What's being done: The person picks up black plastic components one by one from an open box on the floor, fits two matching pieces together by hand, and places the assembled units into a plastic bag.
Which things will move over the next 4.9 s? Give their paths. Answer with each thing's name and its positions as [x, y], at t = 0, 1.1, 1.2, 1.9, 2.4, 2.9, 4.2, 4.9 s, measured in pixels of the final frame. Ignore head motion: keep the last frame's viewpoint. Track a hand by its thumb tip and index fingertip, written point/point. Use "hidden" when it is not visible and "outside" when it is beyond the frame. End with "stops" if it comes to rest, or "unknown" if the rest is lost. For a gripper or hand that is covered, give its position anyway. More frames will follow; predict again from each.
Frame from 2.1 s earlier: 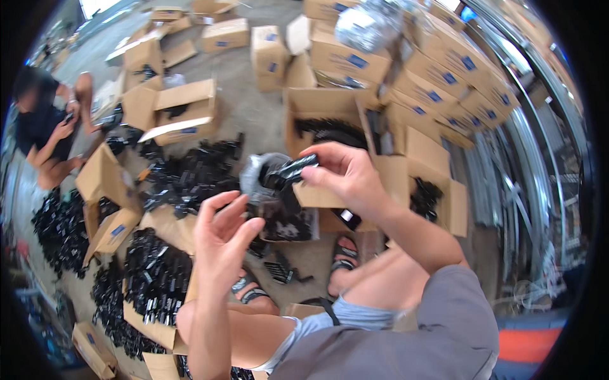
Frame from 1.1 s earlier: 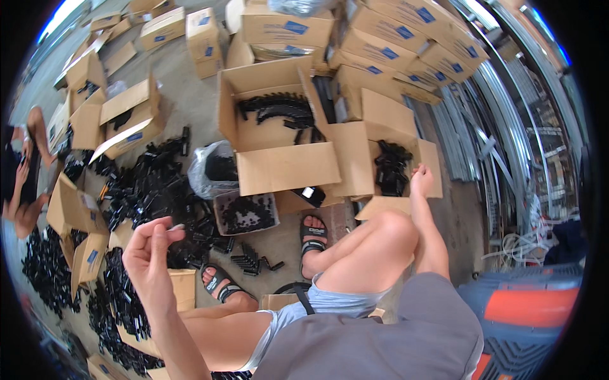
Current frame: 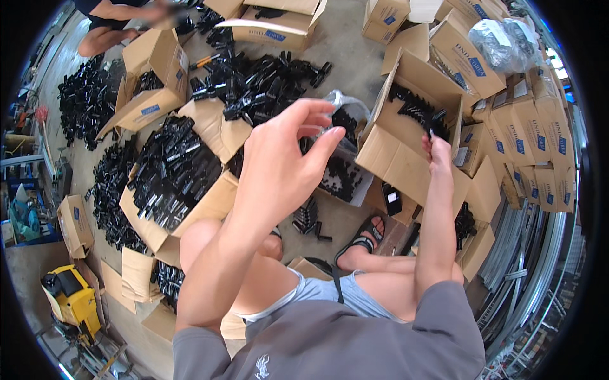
black pipe clamp half: [429, 132] [333, 89] [337, 92] [341, 99] [375, 116] [393, 143] [426, 166] [426, 170]
black pipe clamp half: hidden hidden [314, 229] [371, 153] [375, 150] [385, 153] [420, 176] [420, 179]
left hand: [340, 132]/[328, 111] [329, 127]/[327, 110] [334, 128]/[333, 113] [333, 127]/[334, 126] [363, 150]/[361, 129] [376, 163]/[372, 157] [402, 184]/[406, 158] [404, 193]/[368, 189]
right hand: [429, 136]/[424, 136] [308, 238]/[316, 233] [310, 233]/[316, 231] [375, 154]/[363, 147] [384, 158]/[369, 137] [370, 170]/[374, 148] [437, 179]/[420, 163] [438, 179]/[429, 157]

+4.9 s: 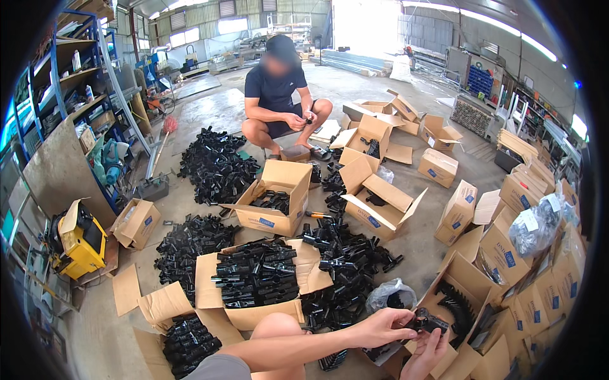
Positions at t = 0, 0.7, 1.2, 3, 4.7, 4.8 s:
black pipe clamp half: [430, 322] [432, 324] [427, 313] [381, 260] [391, 274] [390, 274]
black pipe clamp half: [425, 327] [427, 329] [422, 318] [379, 270] [388, 280] [386, 280]
left hand: [414, 332]/[395, 328] [414, 342]/[424, 332] [408, 332]/[410, 332] [373, 282]/[375, 268] [380, 292]/[385, 281] [380, 293]/[384, 282]
right hand: [435, 327]/[435, 317] [438, 325]/[444, 315] [436, 324]/[451, 308] [404, 309]/[403, 310] [409, 270]/[413, 265] [406, 271]/[409, 266]

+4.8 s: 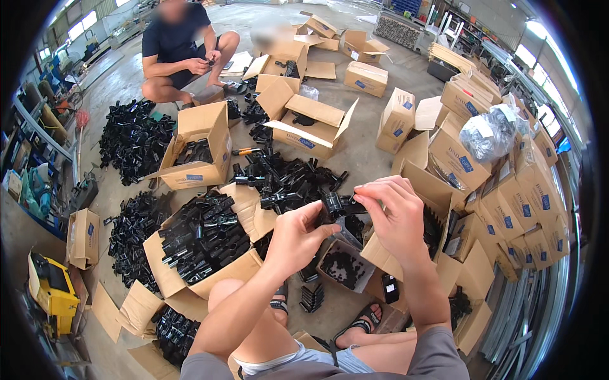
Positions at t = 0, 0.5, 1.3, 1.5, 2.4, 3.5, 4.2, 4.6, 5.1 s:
black pipe clamp half: [341, 203] [343, 207] [347, 206] [347, 207] [361, 220] [361, 220] [355, 216] [334, 191] [335, 191]
black pipe clamp half: [339, 211] [340, 215] [343, 213] [344, 215] [356, 227] [357, 228] [353, 224] [338, 219] [337, 220]
left hand: [335, 226]/[336, 212] [338, 230]/[336, 215] [337, 234]/[338, 213] [338, 234]/[340, 212] [350, 251]/[360, 199] [353, 254]/[362, 206] [353, 242]/[353, 201] [327, 210]/[327, 183] [329, 210]/[329, 185]
right hand: [360, 196]/[364, 191] [360, 206]/[361, 201] [355, 223]/[360, 191] [357, 223]/[357, 196] [369, 234]/[385, 192] [371, 229]/[390, 194] [371, 218]/[386, 192] [337, 261]/[339, 259] [337, 269]/[338, 266]

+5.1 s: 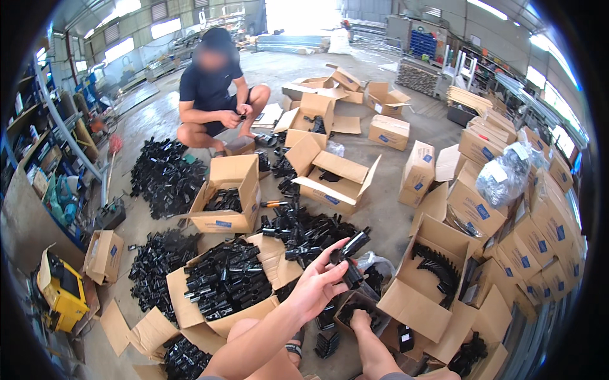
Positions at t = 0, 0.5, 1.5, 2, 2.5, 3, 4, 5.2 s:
black pipe clamp half: [351, 247] [345, 249] [356, 241] [355, 239] [355, 241] [359, 242] [371, 251] [378, 282]
black pipe clamp half: [351, 272] [353, 268] [355, 259] [357, 255] [352, 253] [356, 254] [372, 259] [376, 288]
left hand: [345, 263]/[346, 241] [344, 265]/[342, 245] [361, 258]/[356, 232] [357, 263]/[346, 229] [357, 265]/[344, 229] [358, 267]/[350, 233] [366, 273]/[361, 239] [368, 296]/[385, 265]
right hand: [354, 318]/[355, 316] [342, 321]/[345, 319] [375, 281]/[374, 277] [366, 253]/[368, 245] [361, 250]/[361, 247] [366, 253]/[364, 250] [381, 257]/[377, 251] [396, 281]/[393, 269]

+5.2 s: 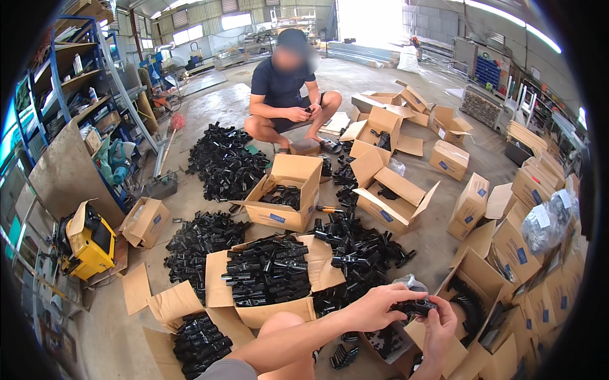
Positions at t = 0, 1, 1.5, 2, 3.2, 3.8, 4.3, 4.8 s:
black pipe clamp half: [415, 306] [431, 311] [425, 306] [379, 283] [375, 292] [383, 301] [384, 300] hidden
black pipe clamp half: [412, 312] [426, 316] [415, 311] [374, 288] [371, 296] [380, 305] hidden hidden
left hand: [403, 317]/[427, 291] [419, 323]/[432, 292] [410, 326]/[412, 309] [367, 297]/[371, 280] [363, 302]/[369, 286] [366, 311]/[371, 299] [370, 313]/[372, 304] [372, 316]/[376, 309]
right hand: [431, 309]/[431, 297] [442, 317]/[443, 306] [440, 316]/[435, 308] [403, 285]/[405, 284] [413, 294]/[416, 297] [399, 301]/[402, 295] [385, 306]/[386, 304] [387, 310]/[388, 306]

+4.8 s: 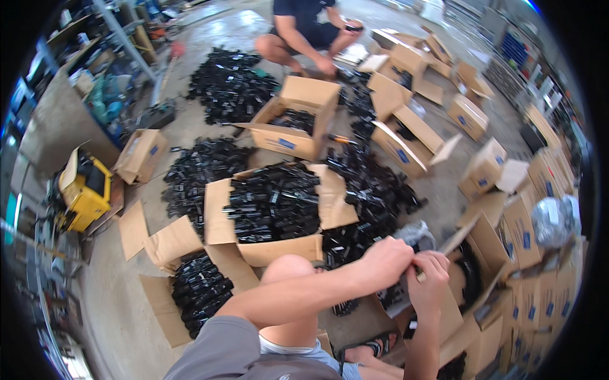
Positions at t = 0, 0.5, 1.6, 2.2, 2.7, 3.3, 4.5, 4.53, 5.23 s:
black pipe clamp half: hidden hidden [419, 225] [443, 190] [442, 189] [448, 198] [455, 211] [456, 212] [456, 218]
black pipe clamp half: hidden hidden [418, 238] [431, 202] [435, 200] [442, 205] [448, 218] [448, 218] [449, 223]
left hand: [393, 269]/[398, 262] [393, 269]/[396, 264] [405, 238]/[406, 221] [420, 202]/[420, 203] [422, 203]/[420, 200] [426, 216]/[420, 207] [433, 227]/[427, 214] [433, 227]/[427, 214] [433, 233]/[427, 220]
right hand: [411, 265]/[413, 262] [409, 269]/[412, 267] [447, 258]/[444, 256] [380, 277]/[381, 275] [388, 267]/[389, 267] [441, 219]/[444, 212] [442, 228]/[450, 218] [442, 229]/[450, 219] [444, 233]/[450, 223]

